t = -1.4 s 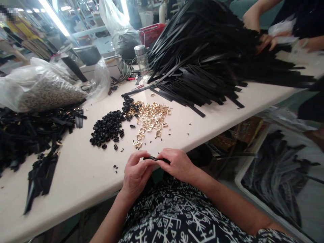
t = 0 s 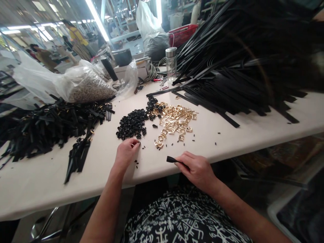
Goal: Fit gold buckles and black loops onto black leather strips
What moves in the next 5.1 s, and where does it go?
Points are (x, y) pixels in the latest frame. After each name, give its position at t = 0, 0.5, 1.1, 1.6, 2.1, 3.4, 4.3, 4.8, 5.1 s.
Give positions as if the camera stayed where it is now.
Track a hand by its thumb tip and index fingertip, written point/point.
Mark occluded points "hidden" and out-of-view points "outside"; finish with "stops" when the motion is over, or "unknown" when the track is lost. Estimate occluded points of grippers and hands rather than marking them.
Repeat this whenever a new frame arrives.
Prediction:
black leather strip: (176, 161) (175, 157) (176, 168) (178, 165) (181, 141) (180, 144) (177, 157) (180, 156) (175, 163)
small black loop: (139, 143) (163, 157) (172, 167) (174, 164) (182, 141) (180, 144) (176, 157) hidden hidden
left hand: (138, 144)/(139, 144) (164, 156)/(162, 154) (171, 167)/(170, 164) (172, 166)/(174, 166) (155, 139)/(154, 141) (157, 142)/(156, 133) (168, 148)/(169, 145) (166, 148)/(167, 146) (165, 148)/(167, 146)
right hand: (177, 162)/(175, 163) (175, 159)/(175, 160) (175, 169)/(174, 168) (175, 168)/(173, 165) (182, 147)/(183, 152) (181, 147)/(181, 152) (178, 161)/(176, 163) (178, 160)/(179, 165) (175, 163)/(171, 167)

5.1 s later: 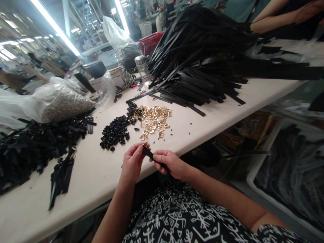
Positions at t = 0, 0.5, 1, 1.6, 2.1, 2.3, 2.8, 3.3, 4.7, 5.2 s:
black leather strip: (154, 157) (154, 156) (157, 154) (151, 155) (152, 156) (153, 155) (159, 158) (157, 158) (146, 130) (140, 134)
small black loop: hidden hidden hidden hidden hidden hidden hidden hidden (150, 136) (143, 139)
gold buckle: (146, 146) (152, 154) (154, 153) (151, 154) (152, 155) (153, 155) (154, 157) (152, 159) (151, 149) (151, 152)
small black loop: hidden hidden hidden hidden hidden hidden hidden hidden (111, 148) (134, 146)
left hand: (142, 146)/(145, 144) (145, 152)/(142, 143) (153, 156)/(152, 153) (149, 155)/(147, 152) (152, 156)/(149, 155) (151, 154)/(148, 156) (153, 159)/(154, 153) (154, 163)/(152, 162) (112, 150)/(112, 150) (132, 147)/(132, 149)
right hand: (152, 157)/(152, 162) (153, 154)/(154, 160) (154, 157)/(157, 162) (156, 159)/(158, 164) (155, 160)/(153, 161) (154, 158)/(155, 162) (154, 161)/(158, 164) (156, 160)/(161, 161) (152, 147)/(152, 151) (148, 151)/(153, 155)

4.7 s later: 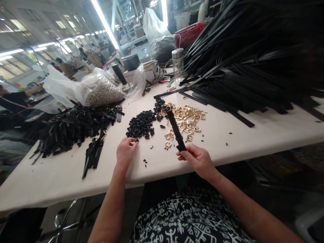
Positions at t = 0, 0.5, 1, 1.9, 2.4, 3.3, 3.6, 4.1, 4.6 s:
black leather strip: (176, 131) (169, 133) (173, 133) (172, 145) (173, 145) (170, 143) (171, 144) (167, 149) (162, 151)
small black loop: (179, 138) (172, 139) (176, 139) (174, 148) (175, 148) (172, 146) (173, 145) (170, 151) (165, 152)
gold buckle: (179, 153) (178, 156) (183, 156) (185, 162) (186, 161) hidden hidden hidden hidden
small black loop: (136, 140) (162, 145) (175, 151) (177, 162) (180, 158) (179, 157) (179, 155) (177, 155) (176, 154)
left hand: (137, 142)/(136, 142) (161, 145)/(159, 147) (174, 152)/(172, 146) (176, 159)/(175, 157) (179, 160)/(177, 155) (178, 160)/(180, 156) (177, 156)/(175, 153) (168, 149)/(166, 150) (178, 156)/(174, 153)
right hand: (181, 151)/(179, 154) (176, 154)/(181, 159) (181, 155)/(185, 161) (183, 162)/(191, 169) (183, 162)/(191, 169) (177, 162)/(177, 163) (180, 158)/(178, 160) (182, 159)/(182, 164) (182, 158)/(184, 165)

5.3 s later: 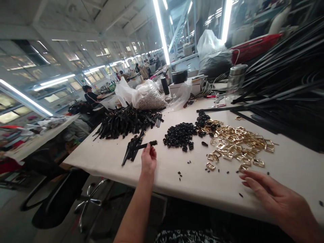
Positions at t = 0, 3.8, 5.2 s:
black leather strip: hidden (320, 165) (259, 219)
left hand: (151, 143)/(151, 146) (207, 182)/(205, 172) (241, 200)/(233, 192)
right hand: (247, 181)/(243, 173) outside (255, 218)/(254, 216)

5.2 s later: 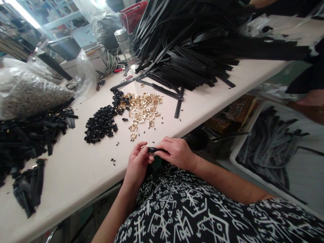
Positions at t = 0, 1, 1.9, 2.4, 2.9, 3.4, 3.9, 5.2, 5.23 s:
black leather strip: (158, 150) (158, 149) (154, 149) (161, 144) (165, 144) (167, 144) (164, 139) (159, 132) (159, 132)
gold buckle: hidden hidden hidden hidden hidden (129, 111) (132, 117) (125, 138) (125, 138)
left hand: (148, 147)/(146, 144) (142, 152)/(140, 150) (144, 150)/(141, 141) (128, 137)/(129, 135) (126, 117)/(127, 117) (132, 115)/(131, 114) (134, 113)/(132, 116) (125, 135)/(124, 138) (125, 135)/(123, 139)
right hand: (155, 152)/(157, 150) (156, 151)/(156, 149) (151, 151)/(150, 148) (157, 145)/(158, 147) (162, 144)/(163, 146) (163, 145)/(164, 146) (160, 140)/(160, 141) (157, 132)/(157, 133) (156, 132)/(157, 133)

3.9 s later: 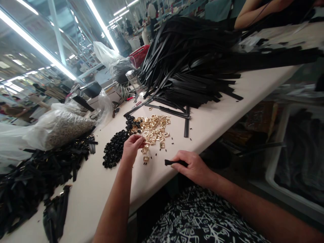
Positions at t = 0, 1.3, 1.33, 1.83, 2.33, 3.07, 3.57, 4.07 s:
black leather strip: (176, 163) (170, 155) (170, 154) (173, 152) (167, 158) (159, 177) (159, 184) (161, 178)
gold buckle: (143, 141) (138, 162) (137, 162) (135, 161) stops
small black loop: (137, 143) (137, 143) (137, 143) (136, 143) (156, 163) (154, 180) (154, 185) (157, 180)
left hand: (144, 137)/(143, 139) (138, 159)/(137, 162) (137, 159)/(136, 163) (139, 144)/(138, 145) (160, 167)/(158, 167) (157, 185)/(156, 185) (157, 186)/(154, 185) (160, 184)/(159, 180)
right hand: (172, 164)/(172, 164) (168, 154)/(168, 156) (168, 155)/(168, 156) (169, 152)/(169, 152) (161, 161)/(157, 161) (159, 175)/(157, 177) (160, 184)/(165, 186) (163, 178)/(164, 182)

